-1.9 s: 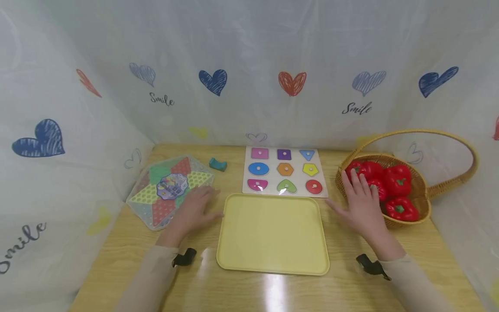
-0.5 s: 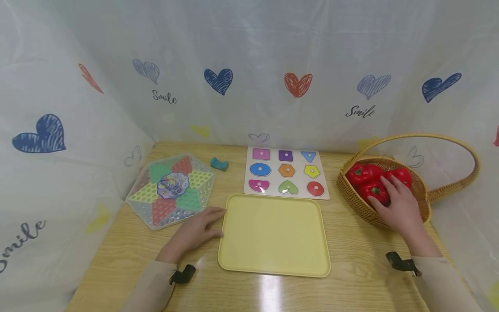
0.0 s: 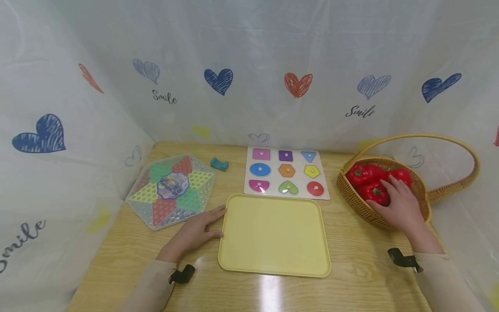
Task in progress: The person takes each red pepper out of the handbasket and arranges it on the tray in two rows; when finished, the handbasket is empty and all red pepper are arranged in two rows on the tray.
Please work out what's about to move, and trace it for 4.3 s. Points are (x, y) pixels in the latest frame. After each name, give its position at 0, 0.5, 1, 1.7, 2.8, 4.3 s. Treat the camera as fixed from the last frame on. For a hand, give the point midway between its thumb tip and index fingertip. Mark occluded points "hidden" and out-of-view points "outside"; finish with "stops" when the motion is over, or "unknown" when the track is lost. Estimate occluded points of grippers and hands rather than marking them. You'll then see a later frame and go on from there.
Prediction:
red pepper: (375, 193) (376, 193) (376, 190) (376, 190) (372, 184) (306, 198)
right hand: (376, 192) (377, 193) (378, 190) (376, 188) (372, 181) (303, 197)

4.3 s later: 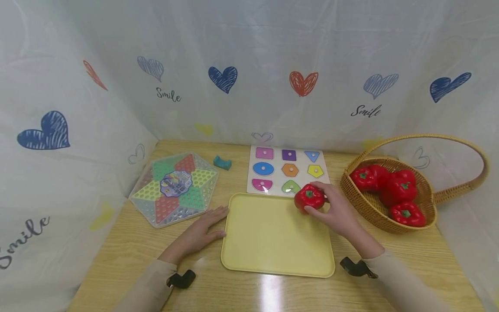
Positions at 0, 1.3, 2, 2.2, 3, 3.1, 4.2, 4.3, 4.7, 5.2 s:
red pepper: (310, 198) (269, 201) (250, 201) stops
right hand: (307, 197) (264, 200) (245, 200) (242, 200) (240, 201) (240, 201) (253, 201) (256, 201) (266, 202) (279, 202)

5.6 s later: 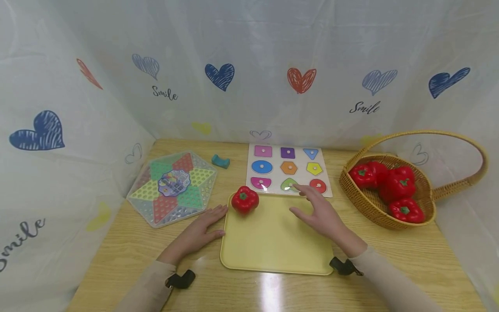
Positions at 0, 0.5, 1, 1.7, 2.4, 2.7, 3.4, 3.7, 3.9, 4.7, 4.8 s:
right hand: (290, 198) (309, 194) (329, 188) (355, 177) (362, 172) (363, 171) (362, 172) (363, 172) (364, 171) (370, 173) (371, 173)

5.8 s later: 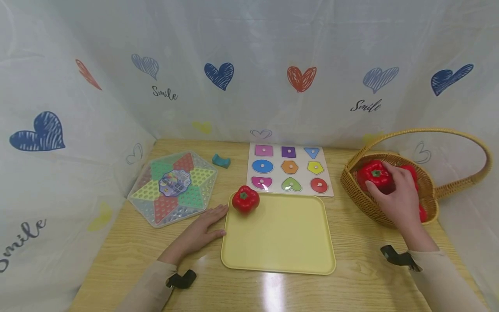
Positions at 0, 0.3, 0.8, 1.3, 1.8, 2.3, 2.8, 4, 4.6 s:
red pepper: (374, 177) (372, 179) (353, 188) (336, 194) (322, 199) (307, 200) (296, 201) (282, 201) (283, 202)
right hand: (378, 172) (374, 176) (354, 186) (334, 193) (320, 197) (304, 199) (292, 201) (278, 200) (279, 201)

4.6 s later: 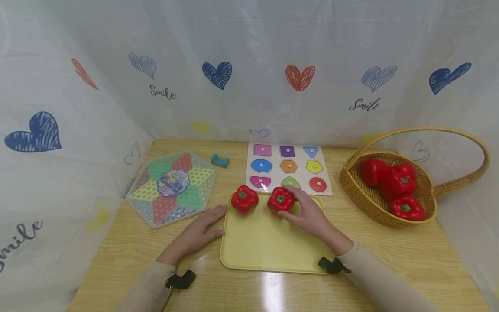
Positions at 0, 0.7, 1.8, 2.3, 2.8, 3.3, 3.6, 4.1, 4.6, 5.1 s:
right hand: (278, 201) (279, 201) (296, 200) (321, 198) (352, 196) (386, 190) (399, 184) (405, 178) (402, 179) (401, 177)

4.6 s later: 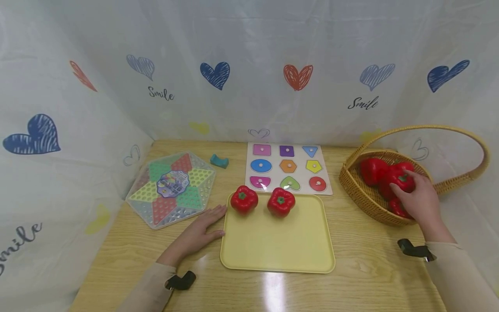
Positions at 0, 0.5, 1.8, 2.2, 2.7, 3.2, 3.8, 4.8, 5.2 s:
red pepper: (398, 182) (397, 179) (371, 181) (348, 193) (328, 202) (317, 204) stops
right hand: (401, 177) (400, 175) (373, 182) (349, 194) (327, 203) (317, 204) (316, 205) (325, 206) (339, 203)

